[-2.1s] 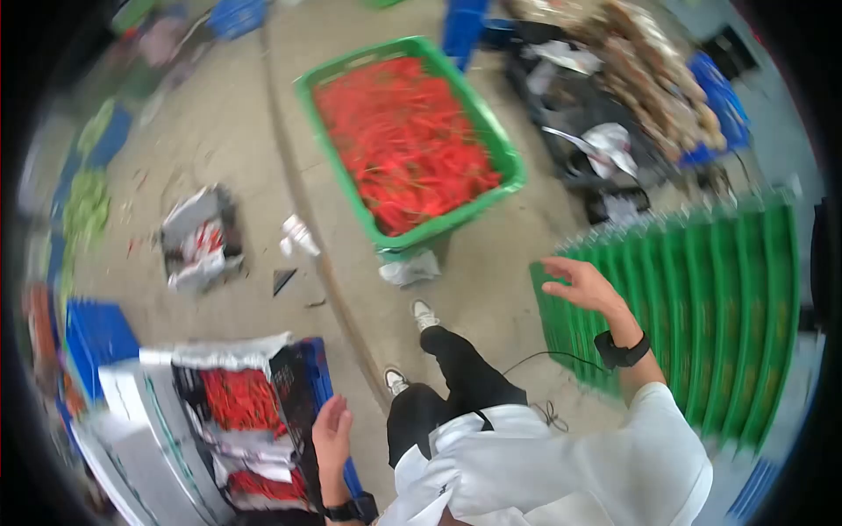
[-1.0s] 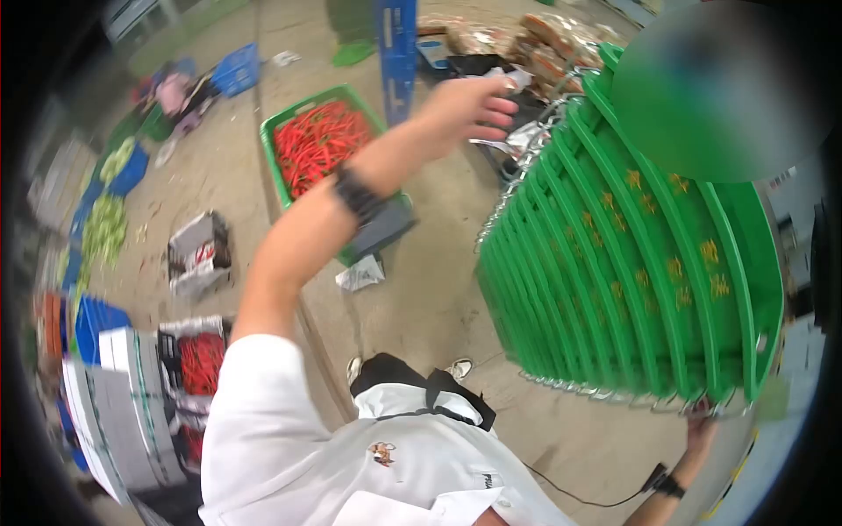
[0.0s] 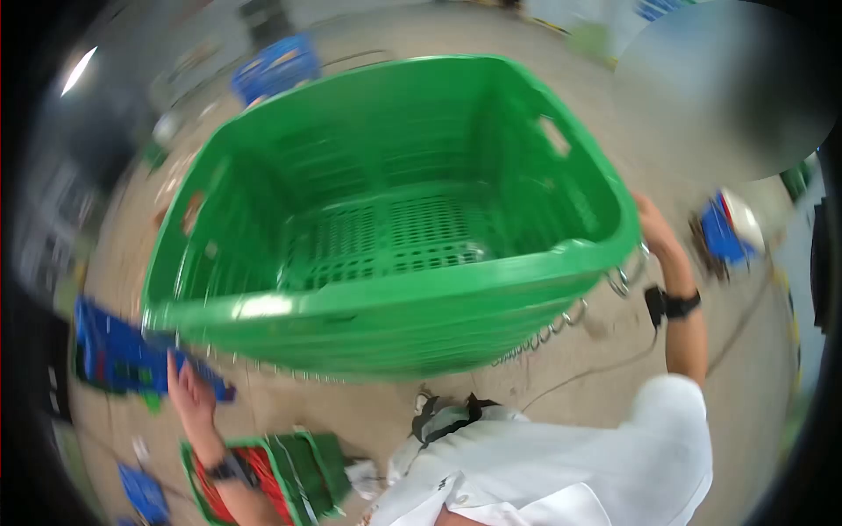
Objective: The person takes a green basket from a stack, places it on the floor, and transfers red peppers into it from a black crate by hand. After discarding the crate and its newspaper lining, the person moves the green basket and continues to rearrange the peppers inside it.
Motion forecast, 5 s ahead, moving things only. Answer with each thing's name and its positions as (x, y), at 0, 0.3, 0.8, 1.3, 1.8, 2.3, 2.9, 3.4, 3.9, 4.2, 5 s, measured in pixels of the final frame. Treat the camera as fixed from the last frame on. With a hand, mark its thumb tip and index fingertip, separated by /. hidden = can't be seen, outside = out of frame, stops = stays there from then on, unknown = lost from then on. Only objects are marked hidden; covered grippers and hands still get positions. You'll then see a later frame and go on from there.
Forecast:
green plastic basket: (392, 204) (392, 204) (376, 214) (353, 230) (380, 207) (360, 218) (348, 176) (241, 302) (155, 472) (167, 508) (216, 495)
left hand: (166, 358)/(180, 357) (155, 347)/(168, 344) (166, 341)/(169, 342) (119, 322)/(123, 307) (135, 330)/(135, 329) (156, 298)/(165, 302) (78, 251)/(88, 252) unknown
right hand: (615, 212)/(607, 199) (632, 210)/(618, 197) (634, 216)/(622, 216) (675, 152)/(629, 136) (651, 170)/(634, 166) (583, 159)/(576, 174) (665, 66)/(639, 67) unknown

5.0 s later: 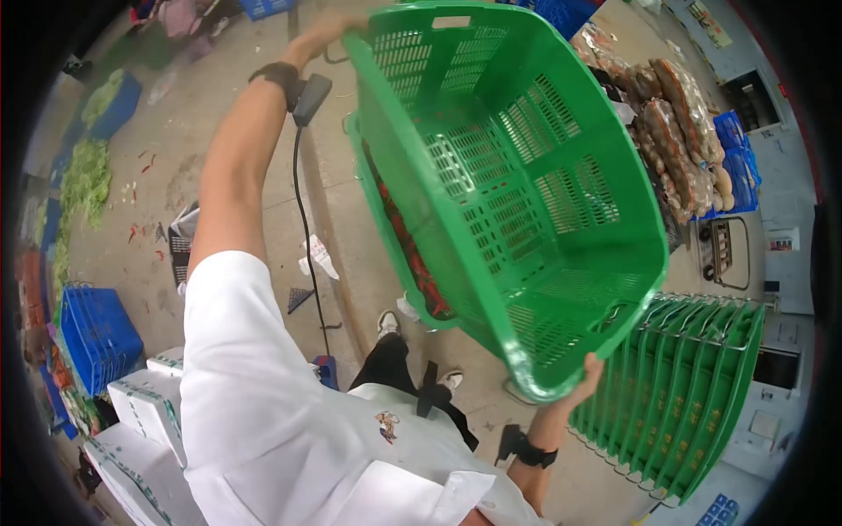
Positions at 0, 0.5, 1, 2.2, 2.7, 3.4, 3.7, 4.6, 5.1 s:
green plastic basket: (503, 197) (482, 191) (490, 191) (560, 441) (528, 442) (477, 359) (473, 359) (469, 343) (470, 338)
left hand: (369, 28)/(369, 29) (367, 79)/(346, 77) (386, 107)/(386, 100) (543, 506)/(535, 495) (481, 440)/(477, 431) (438, 371)/(428, 364) (448, 388)/(435, 391) (436, 384)/(436, 385) (434, 381)/(433, 382)
right hand: (592, 357)/(589, 336) (541, 332)/(538, 322) (557, 323)/(537, 320) (592, 503)/(596, 499) (564, 496)/(567, 490) (503, 424)/(501, 423) (519, 413)/(516, 417) (520, 405)/(517, 399) (520, 402)/(518, 394)

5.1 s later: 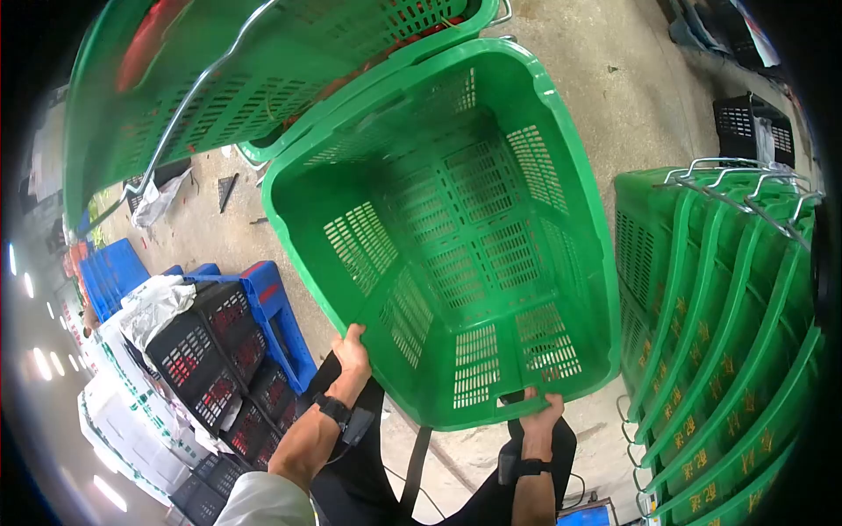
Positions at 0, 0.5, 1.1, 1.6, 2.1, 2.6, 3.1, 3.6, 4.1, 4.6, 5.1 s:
green plastic basket: (450, 237) (435, 209) (369, 121) (138, 267) stops
black crate lined with newspaper: (192, 339) (192, 339) (192, 339) (192, 339) (192, 339) (192, 339) (197, 337) (202, 342) (167, 348) (155, 356) (148, 350)
pile of red peppers: (169, 365) (169, 365) (169, 365) (169, 365) (169, 365) (169, 365) (168, 366) (167, 362) (128, 374) (132, 390) (128, 377)
left hand: (358, 327)/(361, 327) (329, 295)/(331, 295) (241, 158)/(250, 165) (199, 179)/(207, 180) (236, 483)/(239, 475) outside/(249, 521) (180, 409)/(188, 415) (171, 409)/(174, 406) (117, 415)/(113, 408) (130, 445)/(127, 445) (128, 452)/(128, 456)
right hand: (548, 396)/(552, 372) (535, 379)/(539, 353) (455, 264)/(459, 253) (441, 268)/(466, 264) (375, 435)/(393, 396) (156, 418)/(145, 395) (139, 342)/(129, 321) (136, 321)/(136, 310) (112, 334)/(115, 319) (130, 343)/(132, 323) (137, 322)/(145, 299)

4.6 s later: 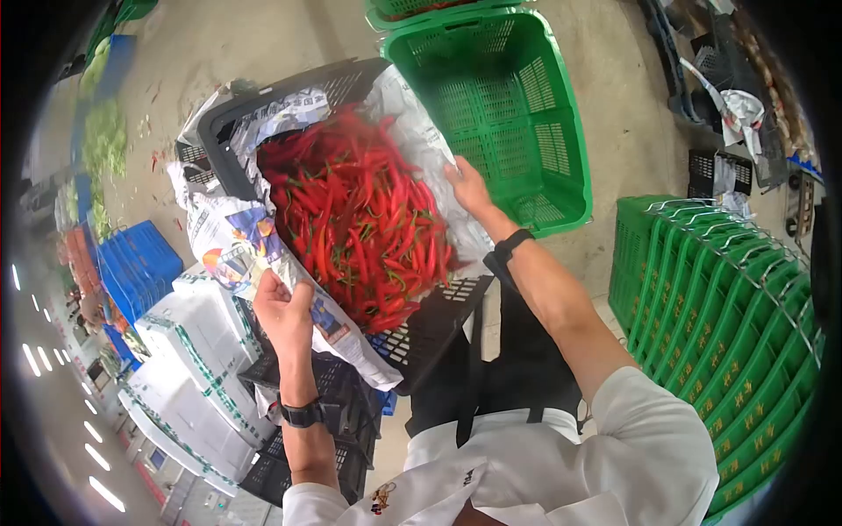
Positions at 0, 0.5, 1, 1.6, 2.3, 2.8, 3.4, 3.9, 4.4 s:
black crate lined with newspaper: (349, 224) (340, 211) (337, 173) (332, 156) (322, 147) (325, 140) (333, 132) (319, 130) (327, 125)
pile of red peppers: (358, 217) (369, 199) (382, 140) (370, 148) (360, 126) (350, 130) (365, 124) (350, 124) (353, 120)
left hand: (303, 280)/(298, 276) (365, 267)/(342, 280) (357, 188)/(336, 196) (336, 146)/(315, 152) (320, 133)/(307, 129) (317, 121)/(306, 120) (325, 107)/(311, 105) (329, 102)/(309, 107) (329, 95)/(311, 98)
right hand: (446, 166)/(449, 156) (438, 162)/(443, 156) (343, 184)/(358, 126) (423, 131)/(426, 114) (333, 112)/(361, 57) (352, 106)/(362, 84) (450, 83)/(450, 85) (327, 117)/(331, 65) (359, 106)/(377, 74)

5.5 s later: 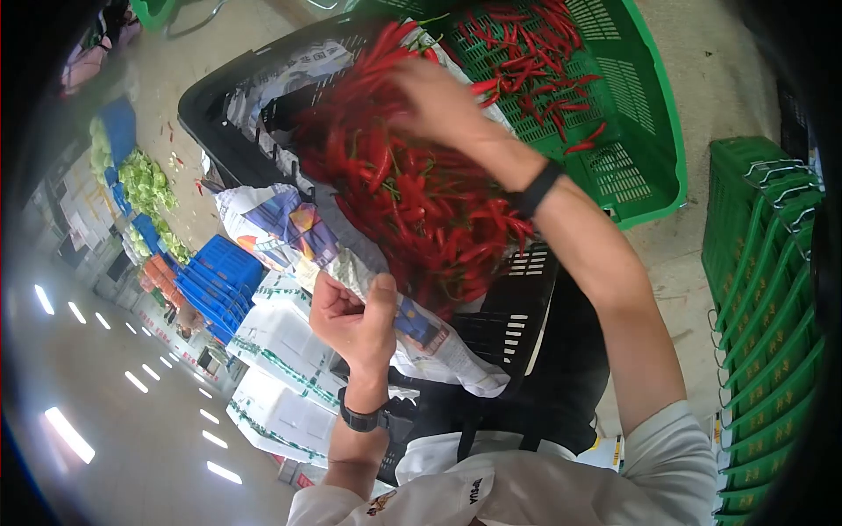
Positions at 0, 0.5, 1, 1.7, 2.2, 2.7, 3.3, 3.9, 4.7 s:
black crate lined with newspaper: (375, 195) (359, 187) (359, 184) (361, 182) (349, 179) (354, 178) (369, 175) (357, 177) (350, 184)
pile of red peppers: (410, 181) (398, 180) (406, 165) (407, 170) (396, 183) (402, 184) (414, 181) (412, 173) (422, 171)
left hand: (381, 273)/(363, 281) (381, 267)/(361, 275) (375, 266)/(357, 273) (373, 265)/(356, 269) (374, 263)/(350, 249) (369, 259)/(352, 254) (362, 255)/(345, 254) (368, 255)/(349, 255) (366, 257)/(348, 266)
right hand: (399, 124)/(387, 71) (402, 141)/(375, 95) (502, 78)/(464, 43) (478, 64)/(467, 37) (368, 117)/(341, 75) (374, 152)/(356, 103) (401, 116)/(405, 100) (343, 173)/(328, 113) (474, 42)/(473, 49)

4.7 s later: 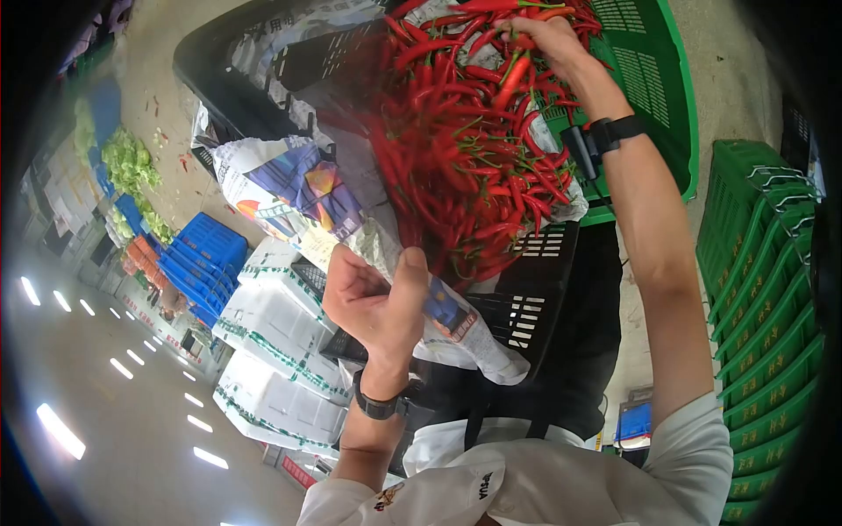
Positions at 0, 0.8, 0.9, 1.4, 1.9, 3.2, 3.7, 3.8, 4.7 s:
black crate lined with newspaper: (388, 164) (400, 152) (398, 152) (397, 151) (397, 151) hidden (404, 153) (405, 154) (431, 157)
pile of red peppers: (458, 151) (453, 159) (463, 151) (466, 137) (468, 137) (450, 157) (466, 159) (476, 156) (493, 159)
right hand: (507, 17)/(503, 24) (414, 71)/(395, 57) (458, 60)/(440, 40) (502, 38)/outside (558, 47)/(564, 23) (462, 127)/(440, 80) (557, 49)/(565, 23) (554, 52)/(565, 26) (426, 182)/(408, 120)

